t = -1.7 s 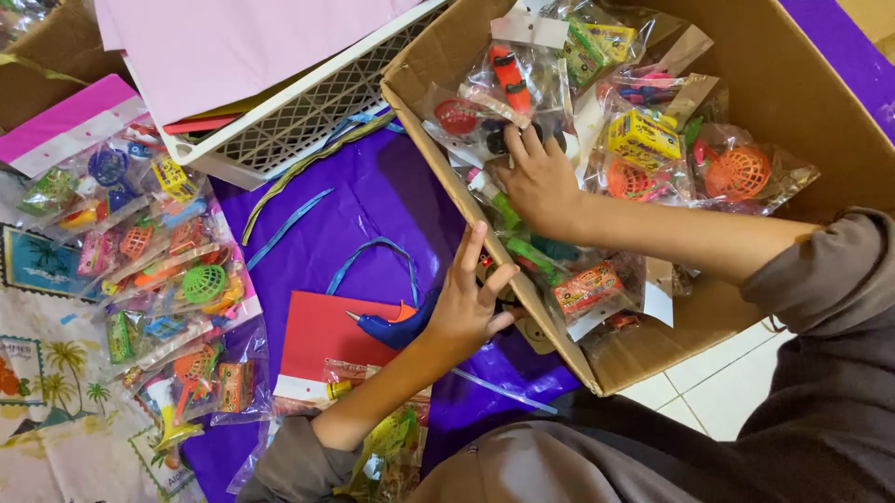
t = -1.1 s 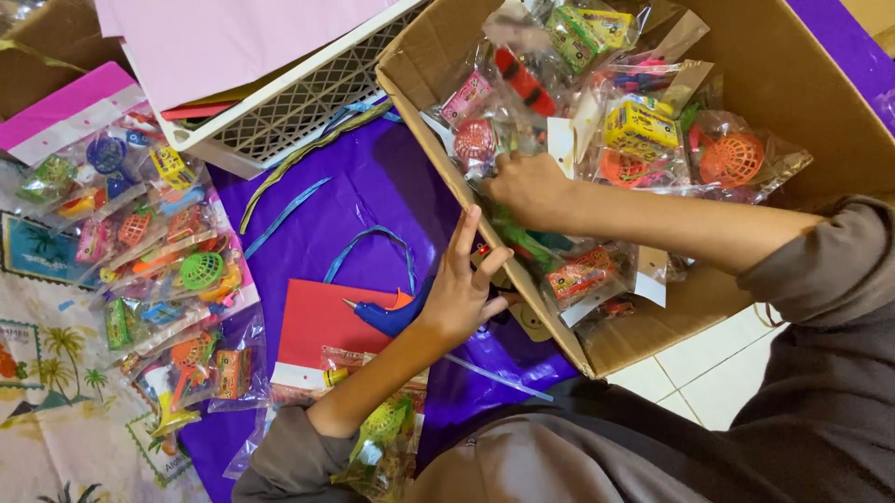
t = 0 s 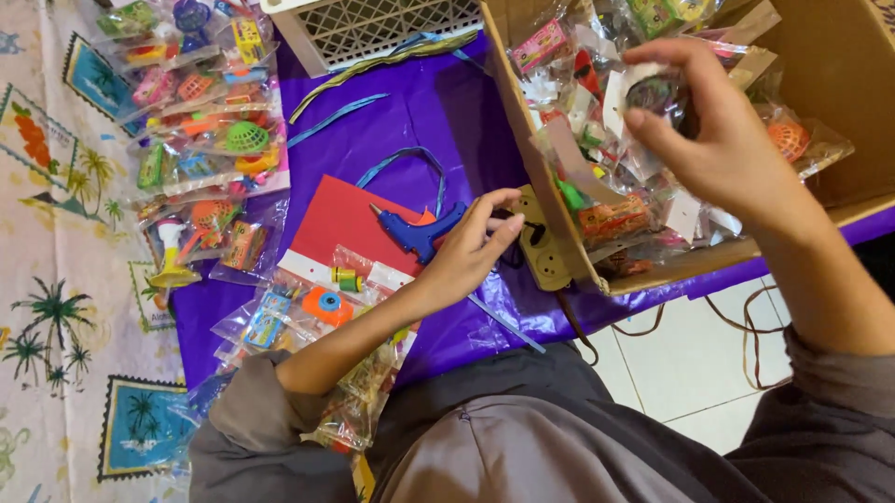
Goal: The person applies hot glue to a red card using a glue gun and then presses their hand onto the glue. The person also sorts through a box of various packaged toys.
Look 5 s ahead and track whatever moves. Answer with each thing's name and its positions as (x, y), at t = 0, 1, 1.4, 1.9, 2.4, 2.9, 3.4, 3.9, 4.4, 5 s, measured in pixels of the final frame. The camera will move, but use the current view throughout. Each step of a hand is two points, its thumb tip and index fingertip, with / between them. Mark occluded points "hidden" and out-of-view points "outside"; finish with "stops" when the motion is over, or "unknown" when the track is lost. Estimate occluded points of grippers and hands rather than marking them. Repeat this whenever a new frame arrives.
blue hot glue gun: (417, 232) (417, 232) (417, 232) (417, 232) (417, 232) (400, 230) (394, 223) (350, 227) (338, 218) (335, 223)
black toy car in clear packet: (654, 98) (415, 265) (403, 278) (371, 296) (368, 295) (301, 302) (273, 304) (286, 296) (307, 297) (298, 300)
red mesh ball toy in clear packet: hidden (585, 131) (566, 131) (566, 131) (566, 131) (566, 131) (566, 131) hidden hidden hidden
left hand: (517, 221)/(521, 193) (402, 273)/(403, 278) (391, 283)/(404, 272) (356, 267)/(358, 261) (352, 264)/(361, 265) (276, 253)/(293, 262) (251, 258)/(266, 259) (271, 250)/(274, 248) (307, 256)/(303, 266) (295, 258)/(300, 267)
right hand: (632, 113)/(630, 59) (558, 200)/(599, 127) (453, 272)/(434, 233) (387, 273)/(380, 274) (386, 278)/(383, 278) (437, 241)/(400, 219) (425, 235)/(391, 213) (355, 249)/(340, 230) (344, 240)/(337, 224) (339, 244)/(334, 224)

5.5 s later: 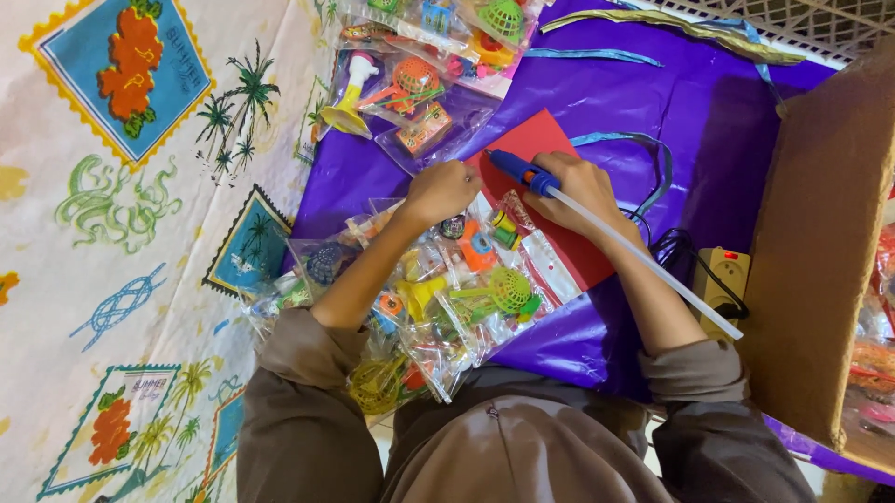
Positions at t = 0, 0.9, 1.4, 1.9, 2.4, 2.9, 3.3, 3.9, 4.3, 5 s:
blue hot glue gun: (523, 172) (521, 174) (523, 180) (520, 174) (522, 181) (524, 189) (520, 201) (566, 170) (545, 170) (524, 168)
black toy car in clear packet: (450, 225) (451, 225) (451, 227) (452, 228) (452, 228) (452, 226) (452, 225) (462, 207) (484, 210) (487, 203)
left hand: (479, 184)/(472, 191) (480, 184)/(475, 194) (480, 184)/(474, 194) (479, 187)/(473, 195) (479, 184)/(474, 195) (479, 186)/(474, 196) (479, 184)/(473, 194) (471, 155)/(474, 141) (492, 157)/(486, 147) (487, 167)/(484, 166)
right hand: (525, 198)/(534, 175) (525, 202)/(533, 178) (531, 209)/(535, 180) (527, 204)/(531, 174) (528, 207)/(533, 180) (542, 216)/(537, 185) (539, 216)/(532, 193) (544, 199)/(548, 184) (524, 202)/(537, 188) (515, 193)/(526, 188)

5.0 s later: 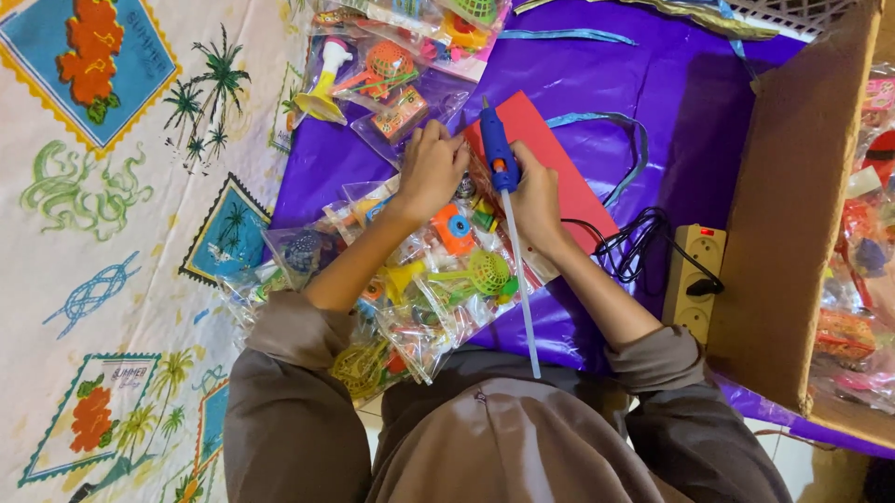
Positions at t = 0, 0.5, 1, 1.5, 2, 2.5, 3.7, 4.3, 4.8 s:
blue hot glue gun: (498, 148) (499, 144) (497, 143) (510, 142) (517, 138) (546, 139) (515, 176) (502, 171) (502, 170)
black toy car in clear packet: (466, 186) (470, 188) (470, 189) (473, 191) (480, 184) (486, 193) hidden hidden hidden
left hand: (464, 149)/(461, 149) (465, 160)/(455, 156) (470, 164)/(456, 146) (471, 158)/(462, 144) (487, 192)/(467, 168) (496, 205)/(471, 172) (470, 134)/(451, 158) stops
right hand: (491, 174)/(500, 169) (492, 171)/(499, 163) (494, 173)/(502, 161) (503, 182)/(509, 158) (506, 180)/(516, 158) (523, 163)/(525, 153) (510, 200)/(523, 192) (498, 197)/(513, 187) (497, 193)/(518, 189)

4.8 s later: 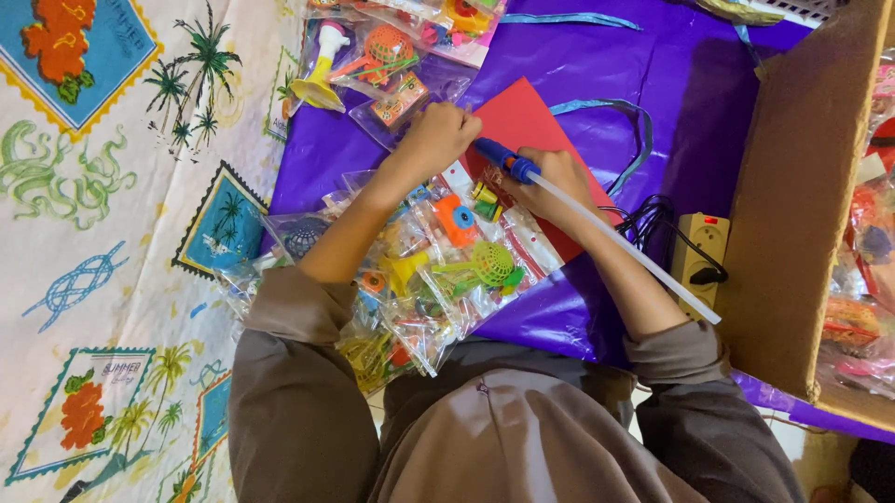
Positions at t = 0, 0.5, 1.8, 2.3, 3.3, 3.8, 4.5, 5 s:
blue hot glue gun: (506, 159) (502, 167) (503, 173) (504, 160) (553, 158) (555, 166) (556, 167) (540, 174)
left hand: (473, 126)/(457, 149) (473, 127)/(458, 146) (475, 129)/(458, 145) (474, 125)/(457, 144) (476, 133)/(461, 151) (483, 172)/(467, 150) (484, 170)/(470, 154) (483, 148)/(470, 151)
right hand: (500, 182)/(522, 179) (513, 196)/(521, 176) (516, 199)/(524, 175) (512, 188)/(523, 175) (547, 188)/(555, 203) (546, 196)/(550, 210) (547, 197)/(547, 207) (536, 202)/(547, 197)

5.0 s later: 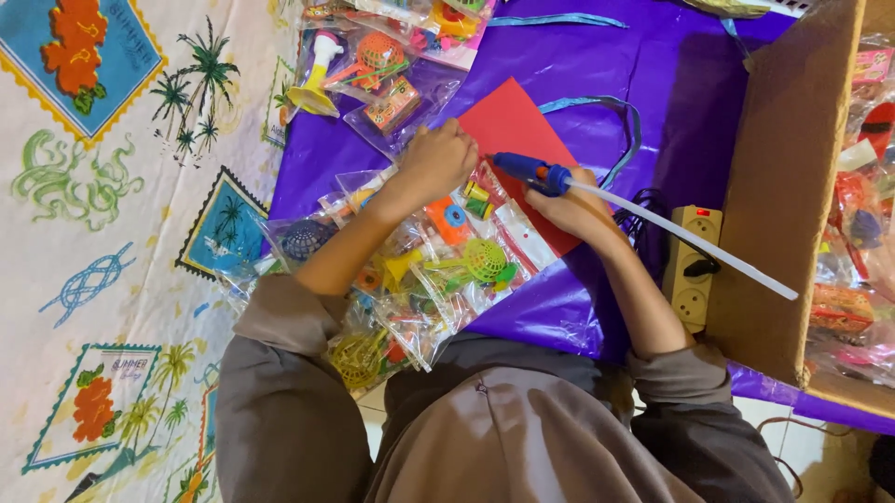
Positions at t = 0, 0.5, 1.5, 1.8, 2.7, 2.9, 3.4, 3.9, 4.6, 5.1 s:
blue hot glue gun: (533, 173) (513, 168) (504, 169) (503, 169) (505, 158) (502, 154) (552, 159) (552, 178) (555, 169) (525, 181)
left hand: (477, 150)/(465, 154) (473, 138)/(460, 150) (475, 134)/(460, 148) (474, 135)/(461, 150) (474, 137)/(460, 152) (472, 139)/(461, 154) (482, 157)/(470, 162) (483, 187)/(465, 157) (476, 168)/(466, 164) (478, 149)/(469, 156)
right hand: (529, 201)/(541, 196) (507, 189)/(521, 185) (505, 192)/(520, 191) (507, 189)/(521, 192) (505, 182)/(525, 175) (509, 181)/(526, 168) (544, 182)/(567, 185) (543, 201)/(567, 205) (545, 194)/(564, 197) (523, 197)/(529, 181)

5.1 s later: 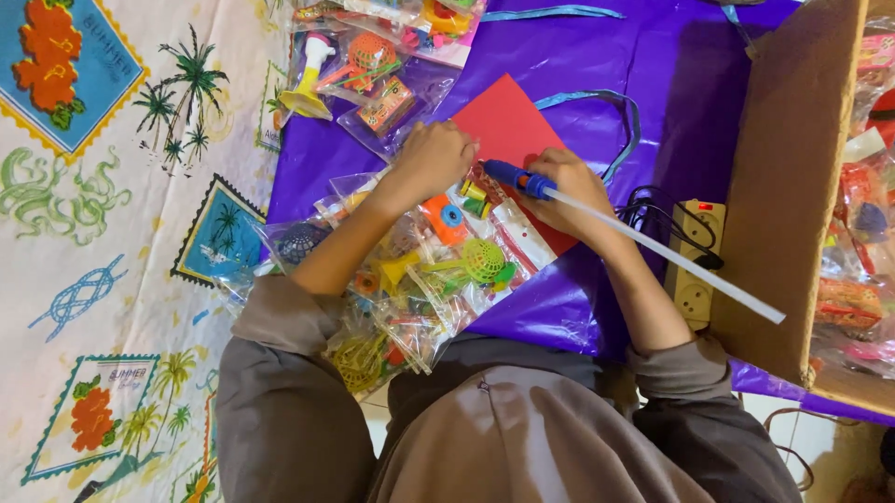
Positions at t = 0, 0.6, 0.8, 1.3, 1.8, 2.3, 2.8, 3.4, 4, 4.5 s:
blue hot glue gun: (522, 179) (511, 172) (512, 173) (510, 173) (510, 174) (514, 169) (539, 174) (547, 180) (544, 178) (523, 178)
left hand: (473, 147)/(465, 154) (475, 144)/(466, 152) (475, 144)/(467, 153) (476, 145)/(466, 153) (477, 147)/(466, 154) (477, 152)/(465, 159) (479, 163)/(467, 165) (480, 172)/(468, 162) (479, 165)/(470, 163) (475, 166)/(472, 165)
right hand: (520, 196)/(525, 179) (511, 193)/(525, 183) (512, 192)/(527, 186) (511, 196)/(529, 194) (511, 197)/(530, 195) (515, 194)/(535, 189) (531, 198)/(549, 191) (530, 200)/(549, 194) (537, 196)/(551, 191) (515, 198)/(534, 195)

